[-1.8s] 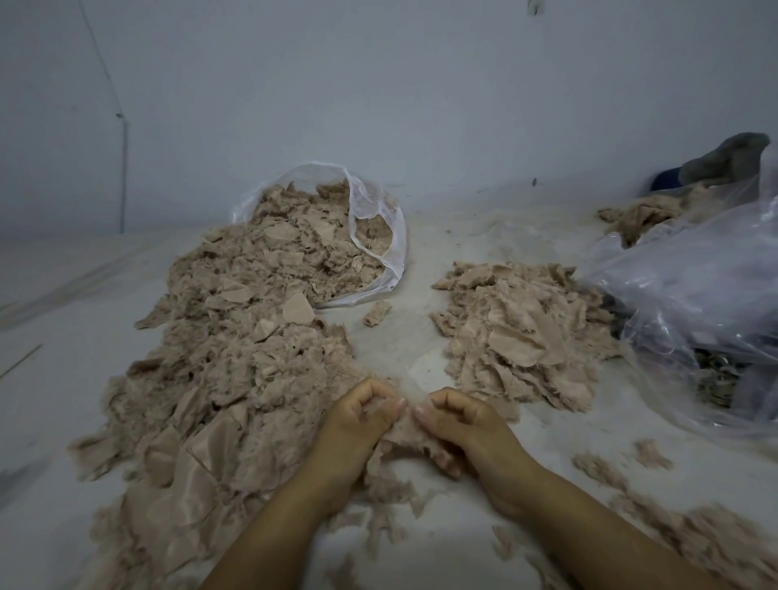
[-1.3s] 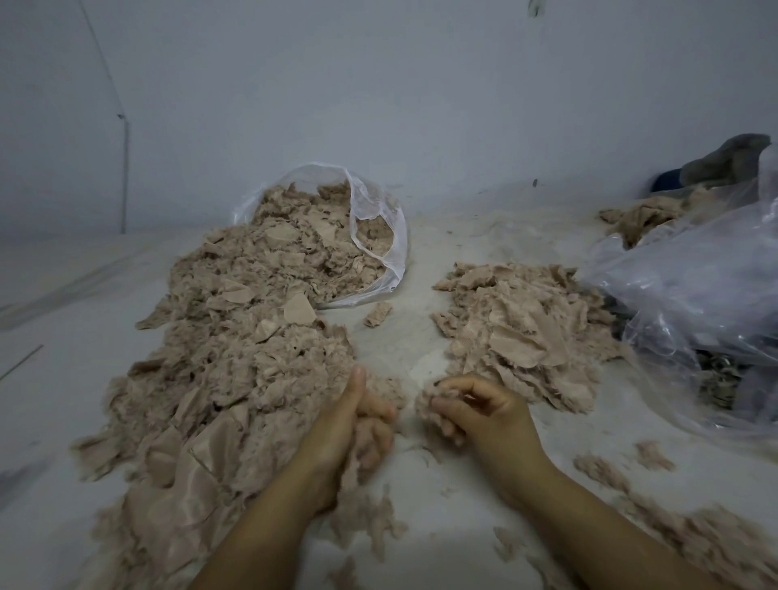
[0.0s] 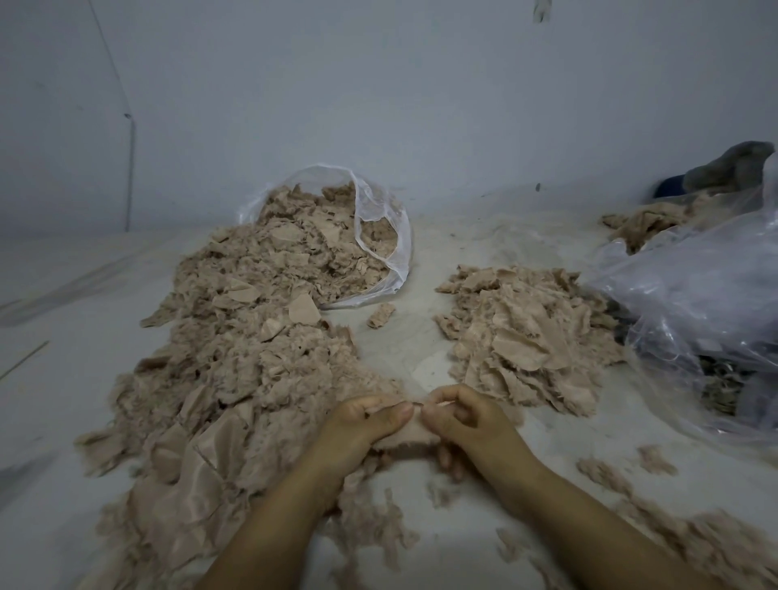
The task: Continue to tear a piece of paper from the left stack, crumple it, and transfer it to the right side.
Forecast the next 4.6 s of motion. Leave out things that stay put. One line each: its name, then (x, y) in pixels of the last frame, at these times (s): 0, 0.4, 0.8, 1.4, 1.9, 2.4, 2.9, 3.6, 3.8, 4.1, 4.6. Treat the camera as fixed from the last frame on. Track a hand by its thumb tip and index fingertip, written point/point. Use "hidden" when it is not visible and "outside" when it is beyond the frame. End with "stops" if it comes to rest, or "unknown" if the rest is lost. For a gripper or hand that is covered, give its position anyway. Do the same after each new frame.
tan paper scrap: (410, 433) (459, 431) (487, 415) hidden hidden hidden hidden hidden hidden hidden hidden
tan paper scrap: hidden hidden (388, 468) (411, 438) (407, 434) (423, 433) (433, 422) (421, 437) (437, 427) (449, 417) hidden
left hand: (413, 406)/(422, 413) (395, 390)/(406, 431) (382, 375)/(398, 406) (418, 403)/(428, 415) (408, 398)/(416, 406) (416, 404)/(424, 423) (389, 384)/(401, 411) (426, 406)/(425, 407) (432, 447)/(427, 423) (401, 409)/(399, 402) (389, 414)/(405, 405)
right hand: (424, 405)/(427, 417) (472, 364)/(476, 385) (388, 453)/(394, 447) (419, 410)/(420, 405) (416, 406)/(422, 411) (410, 413)/(423, 422) (441, 392)/(434, 406) (426, 408)/(433, 406) (446, 397)/(451, 398) (467, 389)/(471, 388) (474, 401)/(453, 381)

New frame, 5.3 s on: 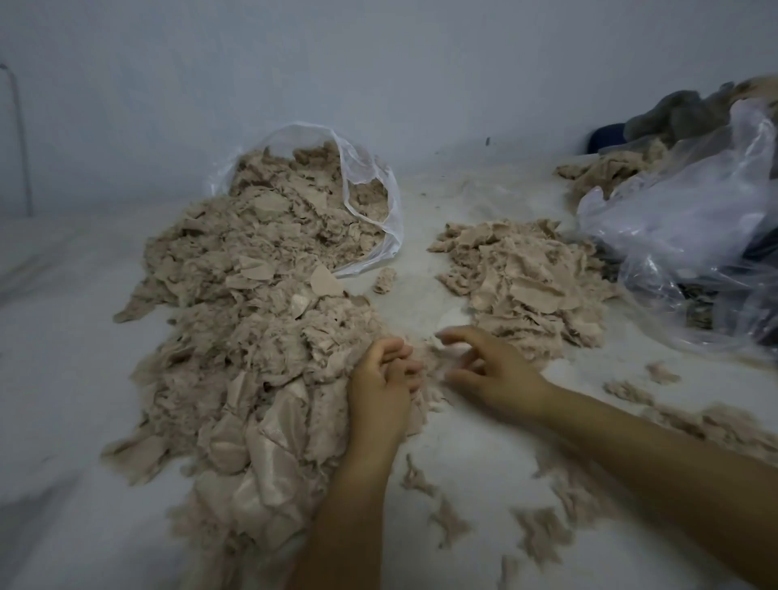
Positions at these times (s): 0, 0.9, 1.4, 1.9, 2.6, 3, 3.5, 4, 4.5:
tan paper scrap: hidden (503, 388) (477, 403) (477, 383) (510, 349) (508, 350) (507, 347) (482, 370) (526, 313)
left hand: (396, 356)/(410, 343) (416, 353)/(421, 352) (457, 351)/(467, 366) (460, 355)/(477, 363) (479, 353)/(475, 387) (484, 381)/(493, 393) (455, 355)/(448, 366) (459, 351)/(474, 378) (438, 338)/(453, 363)
right hand: (439, 373)/(427, 345) (520, 385)/(527, 392) (463, 372)/(470, 369) (469, 362)/(471, 362) (504, 327)/(505, 332) (504, 326)/(503, 329) (504, 324)/(511, 331) (478, 349)/(490, 369) (531, 305)/(507, 315)

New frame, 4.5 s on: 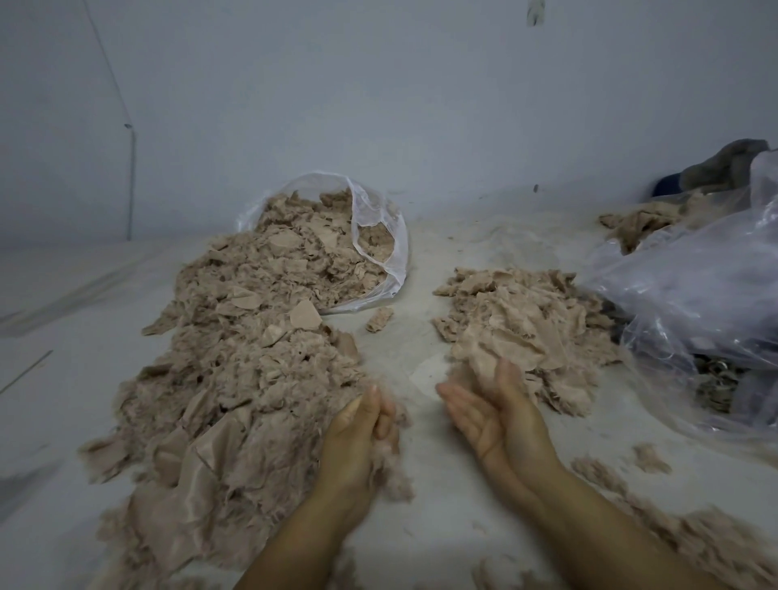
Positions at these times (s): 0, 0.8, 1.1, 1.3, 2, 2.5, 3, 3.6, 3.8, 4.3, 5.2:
tan paper scrap: (481, 369) (489, 383) (489, 383) (489, 383) (489, 383) (489, 383) hidden hidden hidden hidden hidden
tan paper scrap: hidden (416, 431) (420, 441) (440, 414) (445, 426) (420, 427) (463, 391) (460, 380) hidden hidden hidden
tan paper scrap: hidden hidden hidden hidden hidden hidden hidden (377, 384) (396, 410) (393, 446) (415, 429)
left hand: (378, 384)/(390, 412) (384, 378)/(402, 380) (423, 405)/(429, 430) (425, 423)/(433, 422) (440, 438)/(436, 420) (447, 436)/(435, 410) (352, 381)/(368, 388) (363, 386)/(372, 377) (390, 394)/(401, 388) (381, 407)/(393, 407) (436, 432)/(418, 371)
right hand: (487, 361)/(464, 368) (427, 412)/(433, 415) (443, 422)/(427, 417) (431, 410)/(446, 386) (448, 397)/(447, 397) (422, 416)/(432, 430) (457, 377)/(455, 392) (459, 391)/(454, 363) (407, 416)/(395, 363) (436, 386)/(429, 405) (433, 424)/(436, 435)

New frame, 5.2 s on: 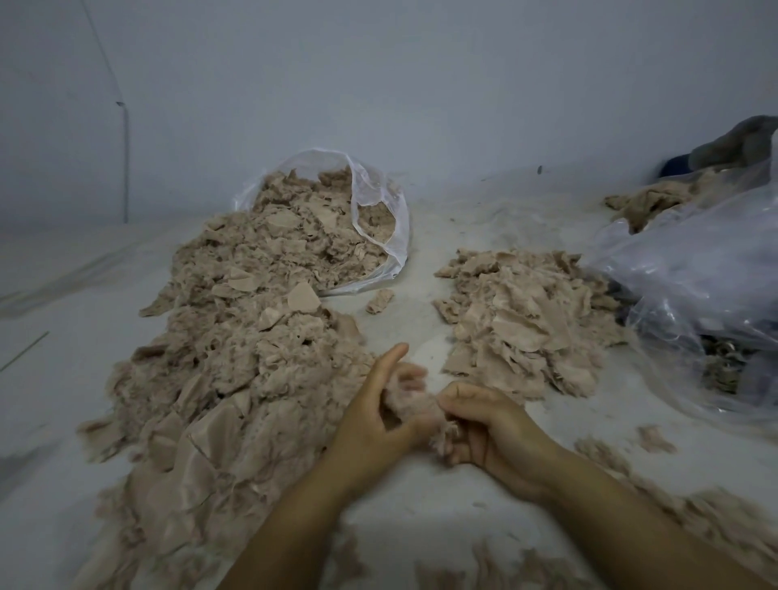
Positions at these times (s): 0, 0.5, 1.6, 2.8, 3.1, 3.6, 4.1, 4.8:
tan paper scrap: (417, 409) (420, 410) (422, 414) (478, 367) hidden hidden hidden hidden
tan paper scrap: hidden hidden hidden hidden hidden hidden (373, 399) (398, 424)
left hand: (438, 412)/(420, 351) (429, 378)/(423, 375) (405, 389)/(405, 405) (390, 397)/(385, 378) (391, 387)/(383, 380) (371, 386)/(378, 364) (362, 370)/(351, 391) (357, 398)/(376, 400)
right hand: (435, 404)/(439, 415) (434, 395)/(429, 402) (447, 386)/(453, 389) (446, 374)/(434, 402) (474, 368)/(460, 370) (415, 446)/(392, 433) (455, 401)/(433, 390) (419, 399)/(428, 415)

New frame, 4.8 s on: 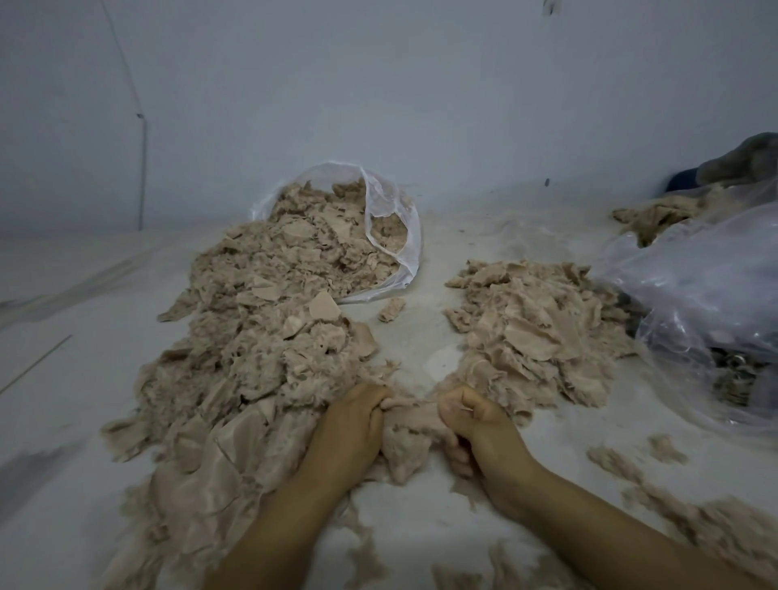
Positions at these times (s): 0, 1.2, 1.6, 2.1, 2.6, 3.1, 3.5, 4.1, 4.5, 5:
tan paper scrap: (413, 428) (480, 385) (434, 407) (433, 417) (430, 429) (466, 407) (462, 407) (458, 385) stops
tan paper scrap: hidden (416, 474) (416, 474) (416, 474) (416, 474) (416, 474) (416, 474) (409, 448) (432, 430) (416, 452)
left hand: (373, 403)/(391, 405) (422, 391)/(416, 422) (384, 413)/(413, 384) (402, 403)/(421, 404) (420, 412)/(398, 441) (410, 387)/(415, 391) (407, 392)/(414, 421) (395, 409)/(423, 404) (412, 405)/(417, 437) (414, 406)/(401, 435)
right hand: (434, 404)/(443, 420) (477, 366)/(486, 387) (450, 389)/(459, 376) (433, 395)/(434, 389) (417, 425)/(419, 417) (473, 373)/(468, 379) (475, 374)/(475, 386) (408, 451)/(419, 451) (418, 426)/(426, 407) (418, 421)/(424, 415)

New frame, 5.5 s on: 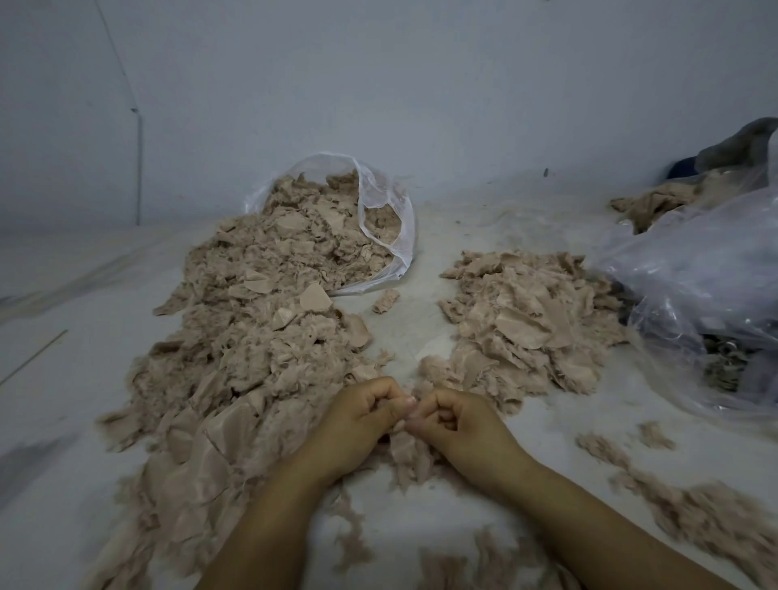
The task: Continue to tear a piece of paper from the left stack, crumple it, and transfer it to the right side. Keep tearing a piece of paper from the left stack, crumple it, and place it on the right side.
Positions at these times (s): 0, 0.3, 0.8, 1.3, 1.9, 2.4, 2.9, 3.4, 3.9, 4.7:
tan paper scrap: (407, 449) (425, 435) (414, 411) (415, 420) (427, 399) (448, 399) (449, 359) hidden hidden hidden
tan paper scrap: hidden hidden hidden hidden hidden (397, 418) (390, 411) (418, 402) (412, 422) (420, 409)
left hand: (409, 395)/(404, 416) (362, 359)/(364, 385) (407, 397)/(424, 401) (401, 381)/(416, 380) (403, 381)/(413, 398) (389, 374)/(392, 371) (378, 412)/(390, 397) (402, 397)/(389, 422) (390, 403)/(420, 387) (393, 375)/(417, 367)
right hand: (402, 420)/(408, 424) (423, 405)/(427, 412) (412, 402)/(421, 398) (411, 402)/(415, 410) (441, 377)/(447, 384) (474, 368)/(469, 342) (461, 361)/(451, 366) (437, 385)/(441, 398) (402, 433)/(414, 391) (395, 442)/(406, 360)

